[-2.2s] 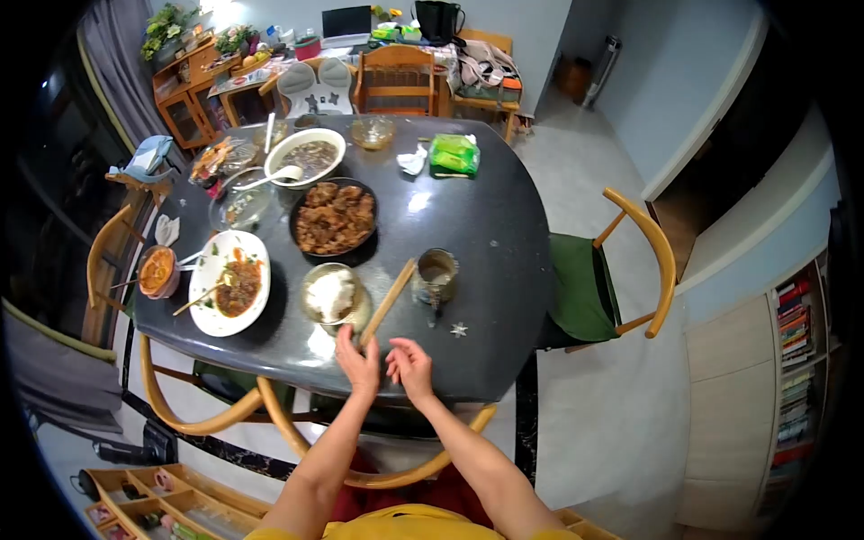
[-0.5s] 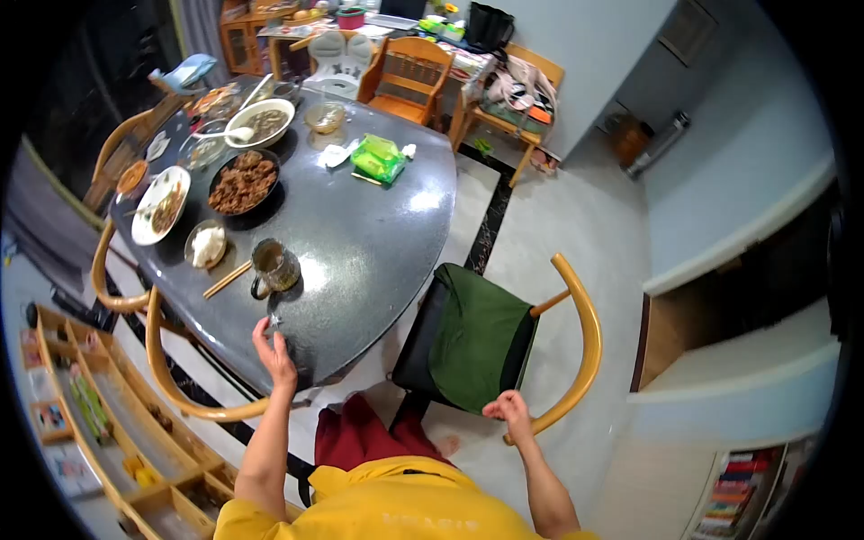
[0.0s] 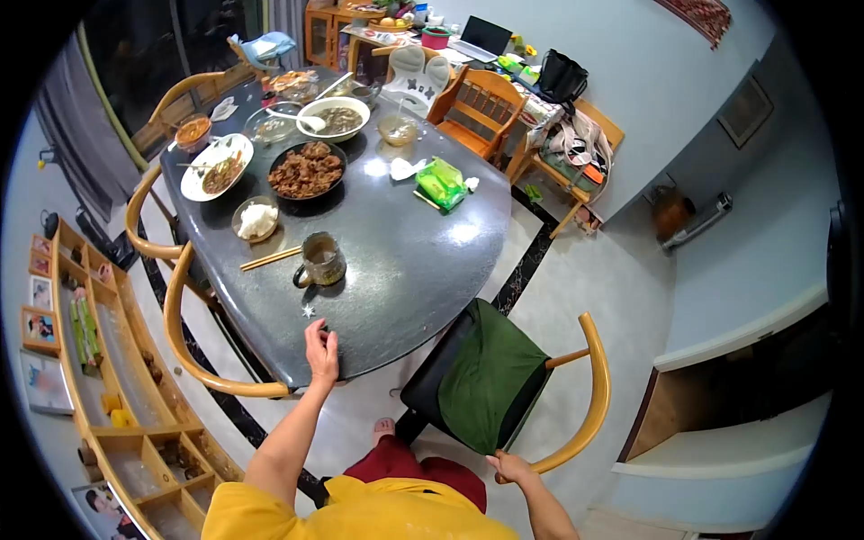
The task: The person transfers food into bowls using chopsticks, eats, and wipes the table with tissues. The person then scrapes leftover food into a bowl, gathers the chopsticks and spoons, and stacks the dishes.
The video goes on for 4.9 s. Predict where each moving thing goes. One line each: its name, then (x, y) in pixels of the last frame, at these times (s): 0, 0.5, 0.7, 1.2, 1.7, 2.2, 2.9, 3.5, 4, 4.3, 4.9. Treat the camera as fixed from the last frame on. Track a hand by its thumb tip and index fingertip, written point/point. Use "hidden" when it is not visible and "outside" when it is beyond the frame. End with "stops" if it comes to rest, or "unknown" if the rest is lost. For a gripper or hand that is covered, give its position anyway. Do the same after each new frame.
curved-back wooden chair with green seat: (499, 381) (478, 355) (478, 341) (489, 317) (496, 313) stops
green plastic tissue pack: (440, 184) (440, 184) (440, 184) (440, 184) (440, 184) (440, 184) (457, 207) (450, 212) (452, 207) (462, 200) (472, 190)
left hand: (333, 335)/(323, 321) (334, 335)/(326, 321) (336, 335)/(327, 321) (349, 332)/(338, 318) (452, 244)/(438, 245) (461, 241)/(446, 237) (452, 241)/(441, 245) (470, 213)/(459, 207) (467, 208)/(465, 206) (479, 213)/(479, 212) (491, 181)/(489, 180)
right hand: (488, 460)/(499, 463) (416, 404)/(427, 409) (406, 400)/(420, 402) (434, 372)/(438, 373) (579, 254)/(573, 258) (511, 192)/(503, 193) (489, 207)/(475, 199) (461, 194)/(450, 196) (459, 189)/(454, 186) (467, 180)/(466, 176) (461, 179)/(456, 178)

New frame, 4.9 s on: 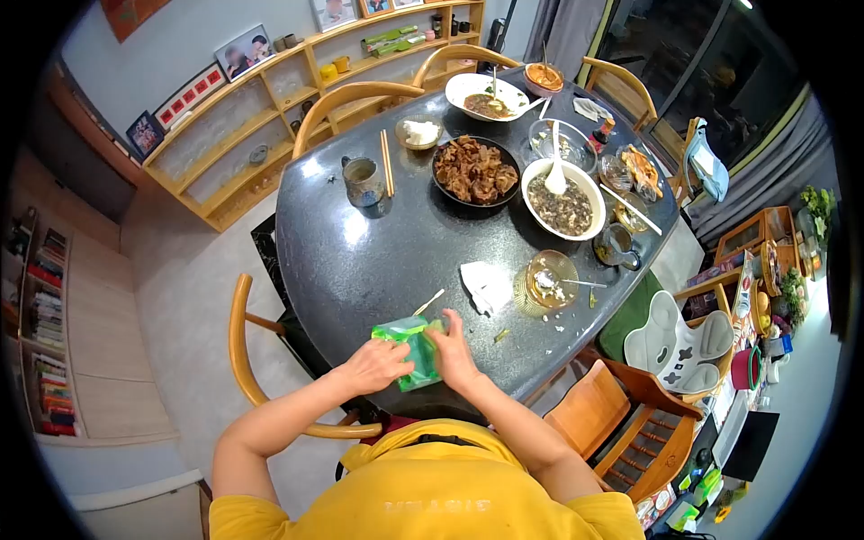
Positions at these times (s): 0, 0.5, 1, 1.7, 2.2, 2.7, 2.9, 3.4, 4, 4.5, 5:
green plastic tissue pack: (412, 351) (383, 348) (392, 347) (416, 335) (405, 331) (440, 311) stops
large white tissue: (485, 286) (485, 286) (485, 286) (487, 276) (427, 318) (521, 329) (619, 304) (587, 287) (597, 248) (542, 280) (564, 295)
small crumpled white tissue: (449, 374) (449, 374) (449, 374) (449, 374) (449, 374) (512, 338) hidden hidden hidden hidden hidden
amber glass bowl with metal spoon: (552, 278) (552, 278) (552, 278) (552, 278) (552, 278) (552, 278) (552, 278) (552, 278) (529, 265) (483, 264) (484, 266)
left hand: (401, 370)/(405, 367) (366, 366)/(369, 367) (380, 360)/(386, 358) (405, 348)/(409, 346) (390, 345)/(398, 342) (424, 335)/(431, 326) (429, 333)/(437, 322) (532, 331)/(518, 311) (521, 292)/(510, 267) (479, 286)/(465, 269) (492, 313)/(482, 304)
right hand: (437, 344)/(429, 329) (430, 331)/(420, 324) (434, 300)/(440, 302) (482, 293)/(482, 282) (445, 334)/(444, 331) (516, 345)/(522, 335) (611, 314)/(617, 308) (586, 302)/(585, 292) (599, 264)/(597, 254) (550, 293)/(542, 283) (567, 311)/(563, 295)

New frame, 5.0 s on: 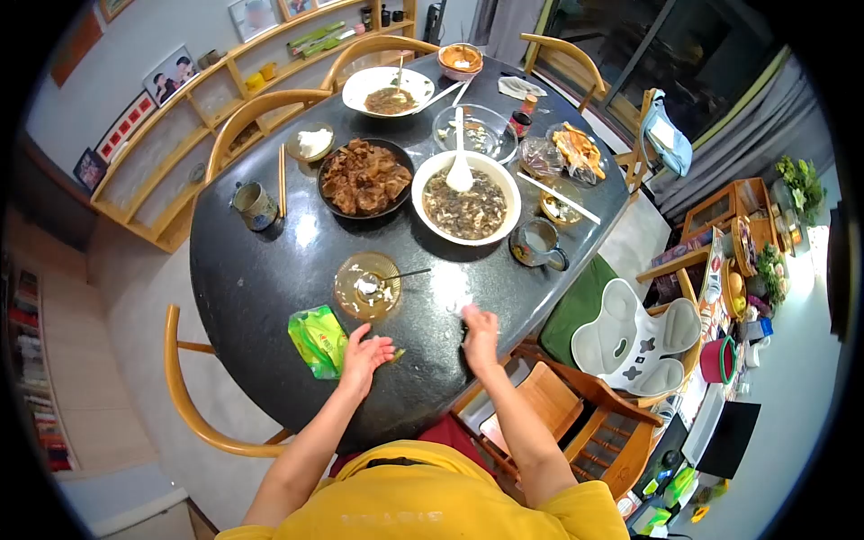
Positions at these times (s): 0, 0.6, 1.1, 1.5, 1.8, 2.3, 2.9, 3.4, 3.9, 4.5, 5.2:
large white tissue: (467, 309) (468, 339) (454, 342) (454, 302) (426, 338) (451, 336) (448, 326) (409, 336) (389, 348) (375, 291) (392, 301)
small crumpled white tissue: hidden hidden hidden hidden hidden hidden (359, 344) (392, 343) (378, 343) (358, 284) (354, 281)
left hand: (375, 337)/(369, 326) (391, 356)/(394, 347) (374, 375)/(377, 365) (381, 381)/(381, 367) (396, 367)/(400, 353) (435, 340)/(433, 330) (358, 350)/(355, 348) (388, 349)/(389, 343) (371, 348)/(374, 339) (346, 288)/(349, 278) (347, 285)/(343, 282)
right hand: (473, 326)/(466, 309) (461, 364)/(466, 343) (449, 358)/(457, 344) (467, 311)/(454, 301) (446, 349)/(428, 334) (468, 329)/(460, 314) (463, 337)/(466, 322) (415, 350)/(415, 342) (392, 344)/(389, 338) (390, 282)/(388, 270) (401, 299)/(402, 302)

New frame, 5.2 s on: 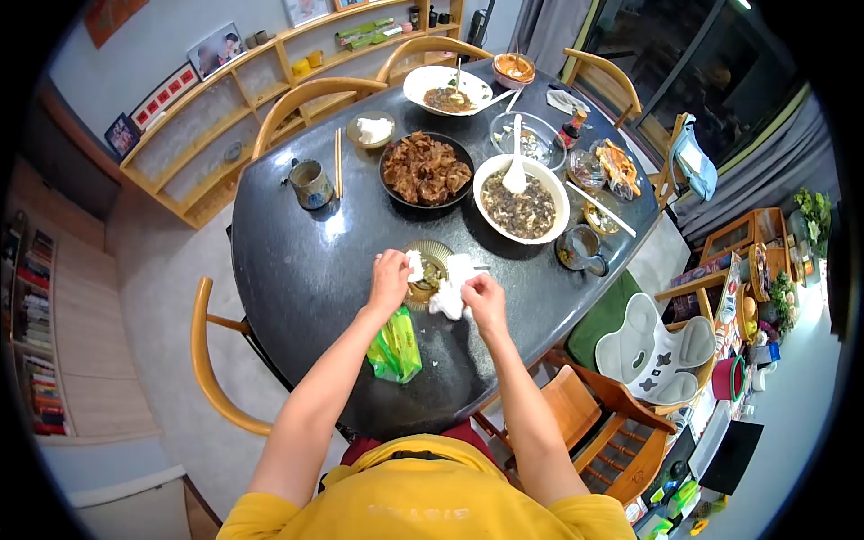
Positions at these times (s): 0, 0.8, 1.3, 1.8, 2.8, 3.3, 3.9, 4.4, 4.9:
large white tissue: (454, 288) (418, 320) (430, 352) (430, 270) (422, 279) stops
small crumpled white tissue: (414, 266) (404, 288) (406, 287) (410, 271) stops
glazed ceramic mug: (579, 248) (579, 248) (579, 248) (579, 248) (579, 248) (579, 248) (577, 261) (443, 329) (283, 283)
amber glass bowl with food scraps: (603, 215) (603, 215) (603, 215) (603, 215) (603, 215) (603, 215) (601, 216) (569, 290) (358, 288)
white chopsticks: (601, 208) (601, 208) (601, 208) (601, 208) (601, 208) (601, 210) (622, 224) (600, 286) (400, 278)
left hand: (409, 269)/(405, 266) (396, 292)/(397, 290) (398, 289)/(396, 288) (409, 278)/(406, 277) (412, 280)/(413, 256) (595, 302)/(583, 288) (599, 281)/(590, 291) (446, 377)/(443, 379) (285, 306)/(285, 320)
right hand: (464, 286)/(465, 289) (418, 342)/(414, 330) (433, 365)/(430, 357) (439, 280)/(441, 268) (535, 246)/(535, 239) (610, 221)/(612, 209) (612, 224)/(613, 223) (588, 299)/(589, 290) (383, 297)/(388, 288)

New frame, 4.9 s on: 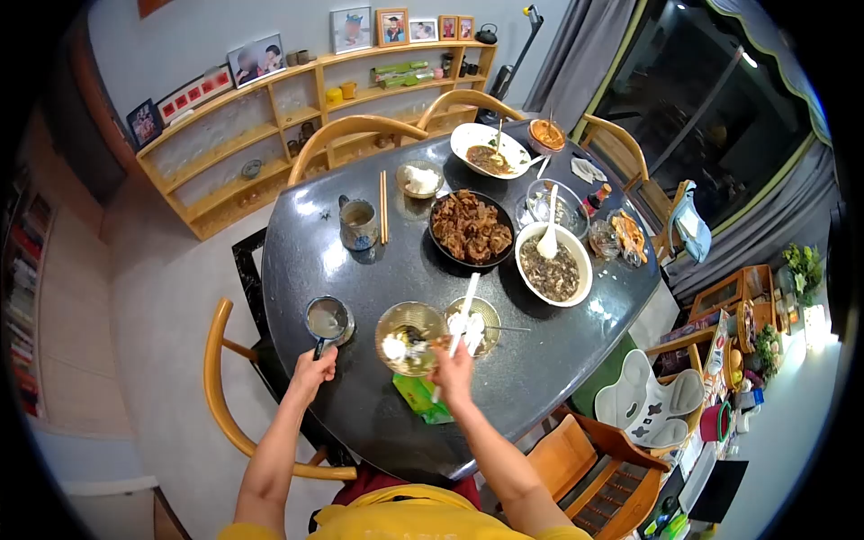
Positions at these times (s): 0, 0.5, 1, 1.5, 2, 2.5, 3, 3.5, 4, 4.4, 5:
glazed ceramic mug: (328, 323) (310, 306) stops
amber glass bowl with food scraps: (412, 337) (376, 333) stops
white chopsticks: (458, 332) (411, 332) (463, 376) (466, 403) (445, 415) (330, 404) (295, 382) (376, 403) (378, 383) (373, 391) (388, 364)
left hand: (335, 348)/(332, 361) (312, 334)/(300, 333) (369, 411)/(366, 402) (381, 448)/(383, 441) (345, 461)/(352, 456) (200, 417)/(208, 411) (174, 393)/(182, 389) (308, 428)/(316, 422) (372, 412)/(373, 393) (375, 418)/(373, 398) (386, 419)/(385, 398)
right hand: (440, 348)/(444, 340) (402, 346)/(413, 336) (459, 402)/(468, 387) (467, 415)/(458, 407) (440, 421)/(433, 422) (327, 405)/(322, 404) (292, 381)/(290, 376) (369, 404)/(371, 397) (377, 394)/(377, 383) (437, 429)/(434, 421) (514, 396)/(512, 387)

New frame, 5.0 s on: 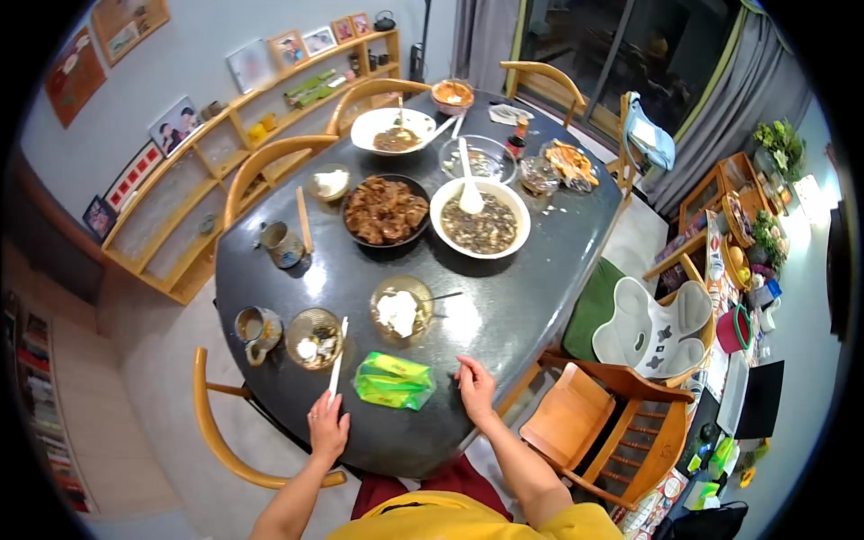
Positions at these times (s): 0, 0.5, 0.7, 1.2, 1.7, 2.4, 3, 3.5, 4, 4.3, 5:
white chopsticks: (336, 364) (339, 364) (341, 366) (345, 383) (345, 378) (343, 375) (344, 371) (343, 378) (351, 359) (319, 373) (276, 332)
left hand: (347, 417)/(338, 397) (341, 414)/(339, 396) (340, 415)/(340, 398) (353, 430)/(345, 417) (354, 429)/(348, 416) (352, 431)/(346, 418) (354, 433)/(357, 420) (352, 426)/(338, 411) (337, 402)/(336, 399) (326, 416)/(323, 413) (288, 368)/(285, 358)
right hand: (465, 365)/(461, 357) (479, 378)/(475, 371) (473, 386)/(471, 379) (461, 404)/(464, 396) (468, 396)/(463, 387) (469, 387)/(466, 382) (470, 388)/(469, 383) (461, 382)/(459, 379) (424, 345)/(426, 343) (403, 353)/(406, 349) (399, 327)/(406, 314)

